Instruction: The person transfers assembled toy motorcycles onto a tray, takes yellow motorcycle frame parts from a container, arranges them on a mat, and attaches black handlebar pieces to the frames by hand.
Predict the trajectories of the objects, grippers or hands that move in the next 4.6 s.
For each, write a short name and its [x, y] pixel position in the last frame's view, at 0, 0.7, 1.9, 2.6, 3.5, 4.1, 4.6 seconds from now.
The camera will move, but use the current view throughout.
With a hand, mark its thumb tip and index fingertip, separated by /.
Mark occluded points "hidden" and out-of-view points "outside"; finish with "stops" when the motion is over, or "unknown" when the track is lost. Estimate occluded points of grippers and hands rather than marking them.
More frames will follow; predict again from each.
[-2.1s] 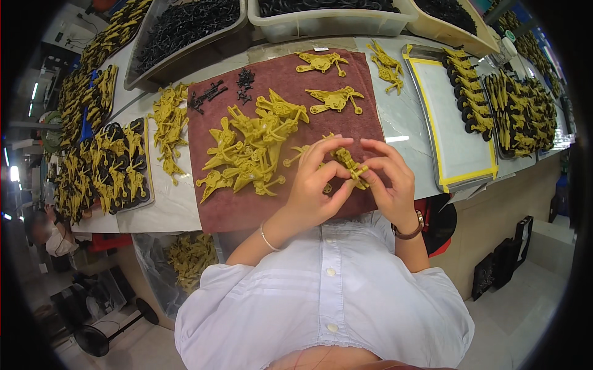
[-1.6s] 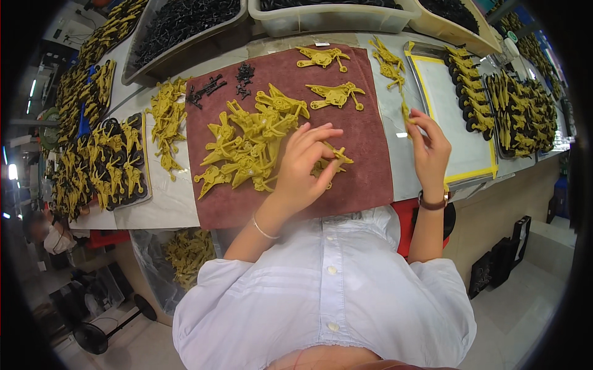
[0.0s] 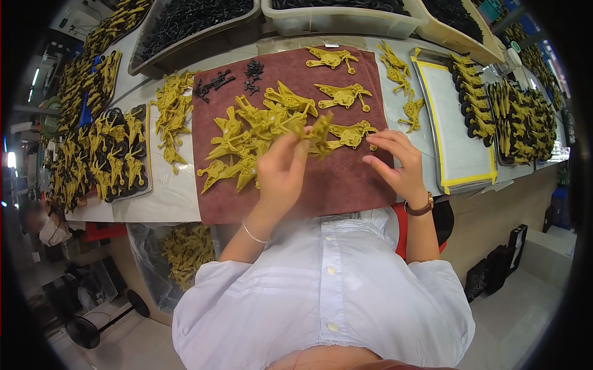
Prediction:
yellow motorcycle frame: [318, 134] [360, 177] [364, 175] stops
yellow motorcycle frame: hidden hidden [327, 159] [317, 185] [266, 199] [273, 192] [271, 195]
left hand: [306, 143]/[310, 135] [301, 146]/[301, 126] [300, 150]/[285, 120] [313, 204]/[317, 194] [281, 214]/[282, 206] [280, 210]/[284, 193] [284, 212]/[287, 199]
right hand: [369, 160]/[371, 146] [377, 184]/[374, 166] [353, 173]/[343, 146] [320, 210]/[319, 197] [403, 115]/[401, 104] [288, 181]/[289, 171] [270, 165]/[276, 156]

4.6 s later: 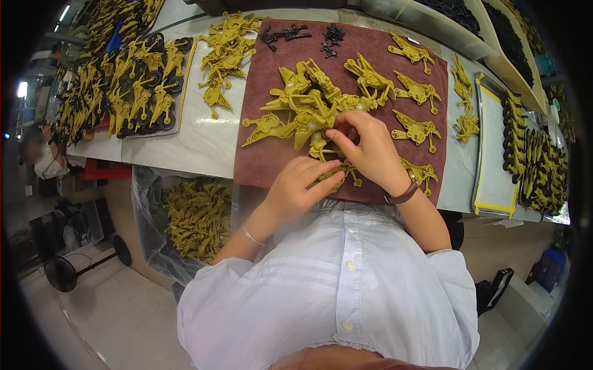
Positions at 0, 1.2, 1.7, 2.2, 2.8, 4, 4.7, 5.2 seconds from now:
yellow motorcycle frame: [332, 168] [347, 170] stops
yellow motorcycle frame: hidden [327, 108] [368, 94] [402, 117] [407, 124] [371, 164] [357, 188] [368, 182]
yellow motorcycle frame half: hidden hidden hidden [268, 121] [253, 123] stops
yellow motorcycle frame half: [264, 128] [264, 128] [266, 115] [245, 119] [216, 132] [208, 139] stops
left hand: [331, 189]/[342, 176] [342, 183]/[354, 168] [285, 148]/[284, 127] [261, 137]/[247, 101] [226, 139]/[211, 114] [366, 187]/[364, 132] [347, 202]/[359, 179] [352, 200]/[359, 184]
right hand: [332, 137]/[338, 128] [347, 101]/[342, 101] [402, 94]/[389, 91] [436, 127]/[425, 117] [440, 133]/[431, 122] [381, 162]/[382, 152] [379, 199]/[370, 190] [377, 196]/[379, 185]

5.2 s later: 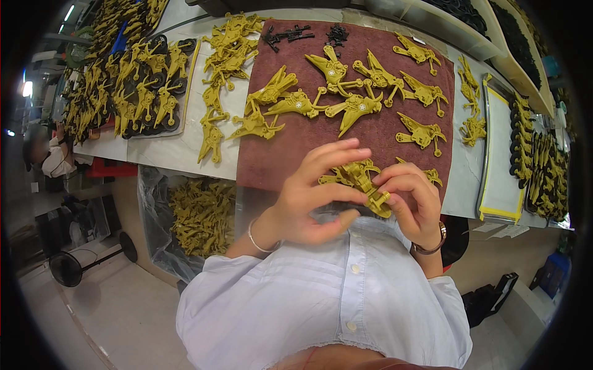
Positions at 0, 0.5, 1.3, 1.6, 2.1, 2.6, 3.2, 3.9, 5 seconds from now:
yellow motorcycle frame: [369, 188] [361, 183] [263, 160] [264, 155] [259, 156] stops
yellow motorcycle frame: [356, 108] [356, 108] [356, 108] [355, 109] [355, 112] [368, 135] [362, 162] [363, 130] hidden
yellow motorcycle frame: [380, 75] [380, 75] [380, 75] [380, 75] [380, 75] [380, 75] [380, 75] [380, 75] [386, 139]
left hand: [352, 205]/[359, 189] [351, 203]/[344, 204] [265, 177]/[273, 168] [266, 170]/[272, 161] [329, 143]/[333, 121] [345, 145]/[352, 121] [364, 185]/[373, 168] [356, 137]/[366, 131] [382, 157]/[382, 149]
right hand: [378, 201]/[381, 191] [384, 185]/[389, 179] [417, 117]/[417, 99] [373, 119]/[373, 99] [375, 121]/[373, 102] [403, 136]/[402, 120] [382, 175]/[379, 164] [475, 130]/[476, 120] [405, 149]/[406, 138]

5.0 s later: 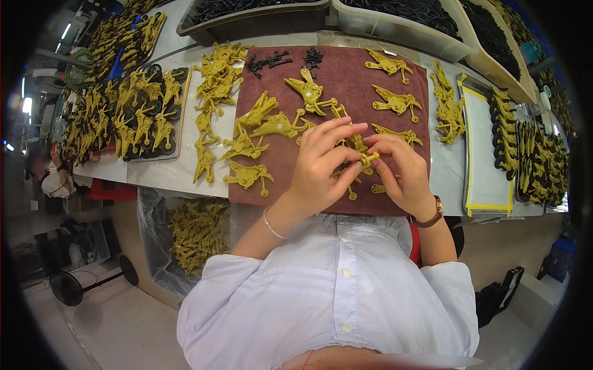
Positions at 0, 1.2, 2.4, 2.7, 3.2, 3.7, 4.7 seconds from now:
yellow motorcycle frame: [357, 148] [330, 96] [330, 103] stops
yellow motorcycle frame half: [308, 91] [398, 78] [452, 107] hidden hidden hidden hidden
yellow motorcycle frame: [257, 113] [257, 113] [257, 113] [257, 113] [253, 110] [238, 76] [253, 91]
yellow motorcycle frame half: hidden hidden [237, 119] [207, 107] hidden hidden hidden
left hand: [356, 166]/[355, 158] [332, 106]/[337, 100] [250, 120]/[245, 118] [215, 118]/[213, 122] [264, 129]/[247, 108] [249, 84]/[247, 84] [277, 97]/[269, 94]
right hand: [379, 156]/[377, 146] [406, 107]/[406, 99] [460, 107]/[462, 101] [398, 86]/[400, 77] [275, 107]/[260, 96] [259, 114]/[253, 104] [438, 81]/[443, 73]

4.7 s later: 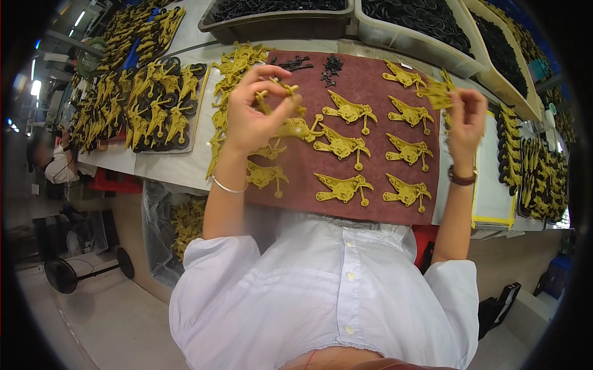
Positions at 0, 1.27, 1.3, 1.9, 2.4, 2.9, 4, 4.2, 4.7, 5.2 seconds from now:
yellow motorcycle frame: [296, 129] [296, 129] [296, 129] [294, 128] [295, 125] [284, 127] [276, 127] stops
yellow motorcycle frame half: [269, 150] [269, 150] [269, 150] [269, 150] [269, 150] [269, 150] [261, 149] [261, 151] [279, 139] [453, 94]
yellow motorcycle frame half: [437, 92] [460, 107] [461, 107] [466, 142] [459, 187] stops
left hand: [298, 101]/[291, 97] [279, 107]/[281, 86] [280, 107]/[281, 86] [282, 139]/[285, 121] [282, 134]/[286, 117] [277, 133]/[277, 123] [251, 159]/[252, 139] [248, 163]/[252, 143] [278, 156]/[268, 137] [264, 190]/[266, 158]
right hand: [451, 96]/[456, 89] [464, 124]/[466, 117] [465, 125]/[466, 118] [474, 165]/[476, 159] [458, 207]/[460, 201] [387, 157]/[387, 144] [297, 147]/[292, 143] [297, 149]/[291, 143] [305, 138]/[300, 130] [459, 93]/[465, 87]

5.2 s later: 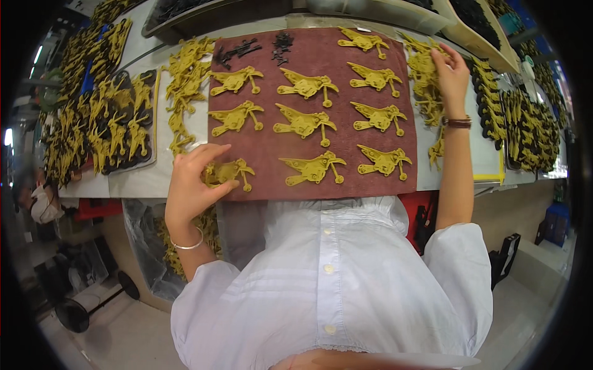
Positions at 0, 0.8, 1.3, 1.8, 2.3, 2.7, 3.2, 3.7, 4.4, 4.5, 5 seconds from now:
yellow motorcycle frame: [227, 172] [240, 169] [245, 166] stops
yellow motorcycle frame half: hidden [219, 174] [183, 136] [186, 124] [149, 142] [146, 166] [165, 162] [162, 150] stops
black handlebar pieces: [237, 52] [237, 52] [237, 52] [237, 52] [237, 52] [237, 52] [237, 52] [237, 52] [243, 25] [243, 31] [231, 48]
left hand: [233, 184]/[229, 150] [226, 183]/[231, 164] [205, 129]/[191, 108] [162, 111]/[166, 107] [137, 128]/[131, 124] [121, 167]/[120, 164] [146, 166]/[141, 159] [149, 170]/[142, 161] [155, 166]/[151, 160] stops
right hand: [429, 52]/[435, 45] [385, 128]/[388, 107] [335, 178]/[331, 152] [337, 176]/[334, 151] [338, 176]/[336, 152] [337, 175]/[335, 151] [335, 173]/[335, 150] [290, 88]/[287, 70] [239, 27]/[237, 25] [233, 30]/[235, 30] [232, 60]/[230, 47]

